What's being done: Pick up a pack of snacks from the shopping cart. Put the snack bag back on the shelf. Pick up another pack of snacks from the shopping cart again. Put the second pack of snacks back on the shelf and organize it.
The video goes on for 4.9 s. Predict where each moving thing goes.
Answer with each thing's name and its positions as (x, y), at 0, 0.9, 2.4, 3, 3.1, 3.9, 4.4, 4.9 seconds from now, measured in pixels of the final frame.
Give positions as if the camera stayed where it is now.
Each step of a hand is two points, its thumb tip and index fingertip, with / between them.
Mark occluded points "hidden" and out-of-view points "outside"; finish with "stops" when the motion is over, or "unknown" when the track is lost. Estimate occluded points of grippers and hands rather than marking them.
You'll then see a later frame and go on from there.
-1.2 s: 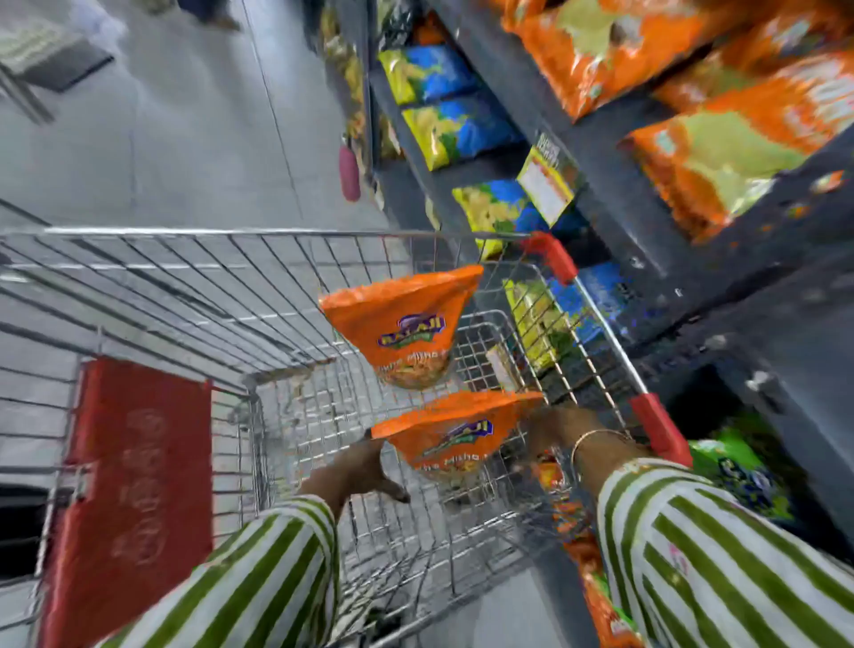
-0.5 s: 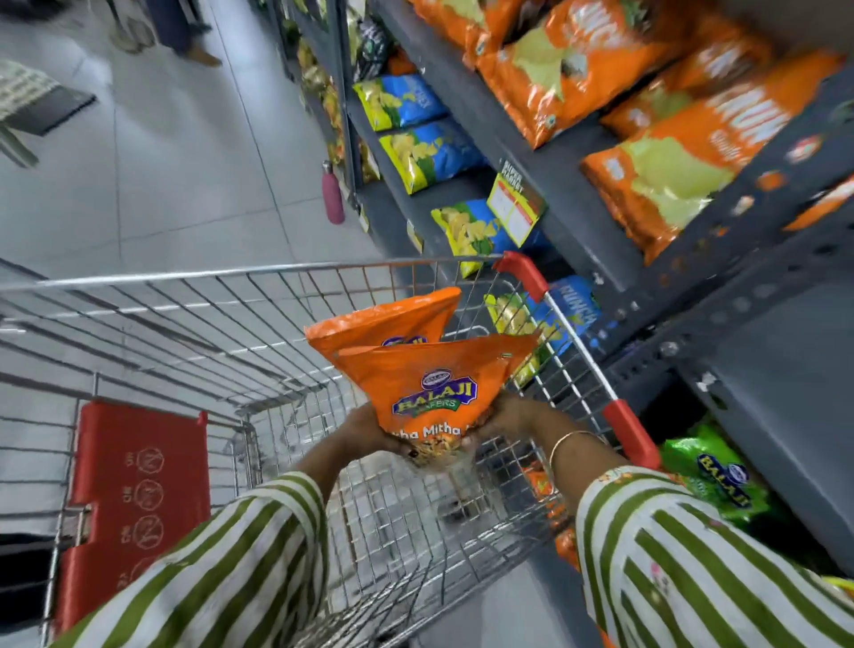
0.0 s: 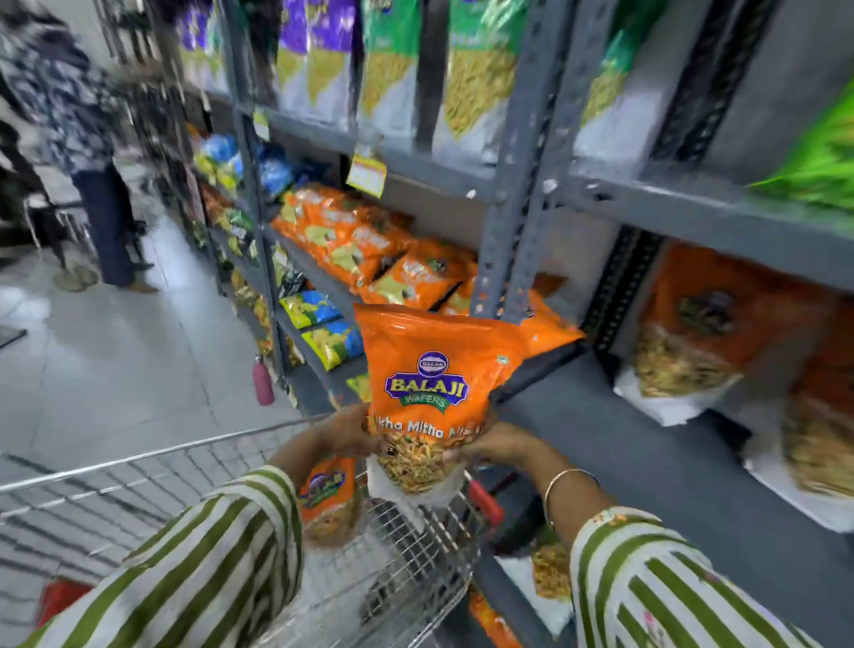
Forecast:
orange Balaji Tikha Mitha Mix snack bag: (427, 405) (627, 378) hidden hidden hidden (644, 379) stops
orange Balaji Tikha Mitha Mix snack bag: (328, 497) (328, 497) (328, 497) (316, 483) (316, 480) (486, 420) (792, 478) (829, 484)
left hand: (385, 454)/(388, 423) (573, 416)/(574, 391) (302, 534)/(276, 517) (320, 545)/(309, 525) (318, 541)/(308, 521) (439, 474)/(443, 441) (676, 515)/(662, 464) (725, 529)/(703, 467)
right hand: (447, 463)/(446, 430) (632, 428)/(633, 404) (366, 498)/(374, 472) (350, 528)/(355, 494) (350, 526)/(356, 492) (506, 484)/(516, 437) (760, 556)/(771, 503) (786, 557)/(807, 503)

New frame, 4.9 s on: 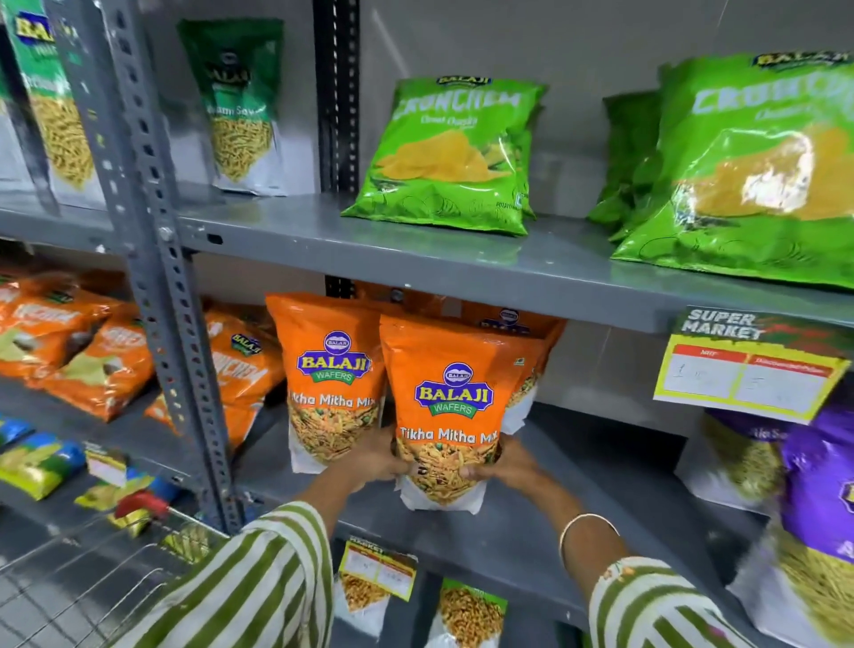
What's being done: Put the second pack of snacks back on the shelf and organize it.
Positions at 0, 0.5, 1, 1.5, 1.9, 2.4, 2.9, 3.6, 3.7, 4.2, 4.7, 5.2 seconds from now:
orange Balaji Tikha Mitha Mix snack bag: (331, 383) (331, 383) (331, 383) (331, 383) (331, 383) (331, 383) (323, 382) (313, 383) stops
orange Balaji Tikha Mitha Mix snack bag: (451, 413) (470, 419) (482, 427) (479, 423) (473, 419) (477, 413) (477, 413) (477, 413) (477, 413) (477, 413) (477, 413) (469, 419)
left hand: (423, 475)/(411, 432) (442, 493)/(432, 454) (446, 353)/(447, 347) (442, 482)/(436, 457) (437, 475)/(427, 453) (304, 444)/(265, 431) (308, 430)/(299, 404) (293, 338)/(287, 337) (302, 369)/(288, 364) (304, 419)/(294, 405) (372, 444)/(334, 406) (436, 478)/(420, 450)
right hand: (455, 475)/(468, 428) (473, 500)/(491, 460) (530, 384)/(541, 373) (475, 504)/(499, 468) (469, 497)/(489, 468) (359, 480)/(397, 456) (323, 454)/(362, 425) (347, 370)/(373, 360) (327, 410)/(364, 392) (318, 449)/(349, 428) (398, 528)/(421, 541) (466, 493)/(500, 459)

